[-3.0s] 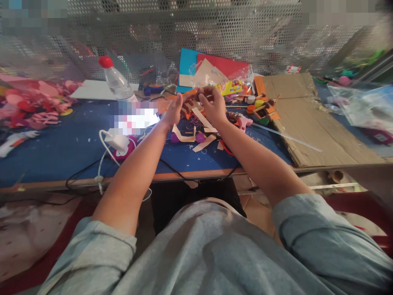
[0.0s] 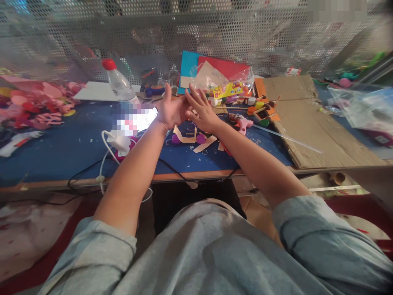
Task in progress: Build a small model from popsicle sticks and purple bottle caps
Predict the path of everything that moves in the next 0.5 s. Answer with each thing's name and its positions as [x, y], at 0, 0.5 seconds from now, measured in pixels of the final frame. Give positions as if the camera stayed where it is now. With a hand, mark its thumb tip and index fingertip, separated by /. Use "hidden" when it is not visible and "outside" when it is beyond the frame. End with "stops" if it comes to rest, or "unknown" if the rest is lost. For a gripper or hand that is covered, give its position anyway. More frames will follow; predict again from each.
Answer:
right hand: [183, 113]/[182, 90] [185, 111]/[188, 84]

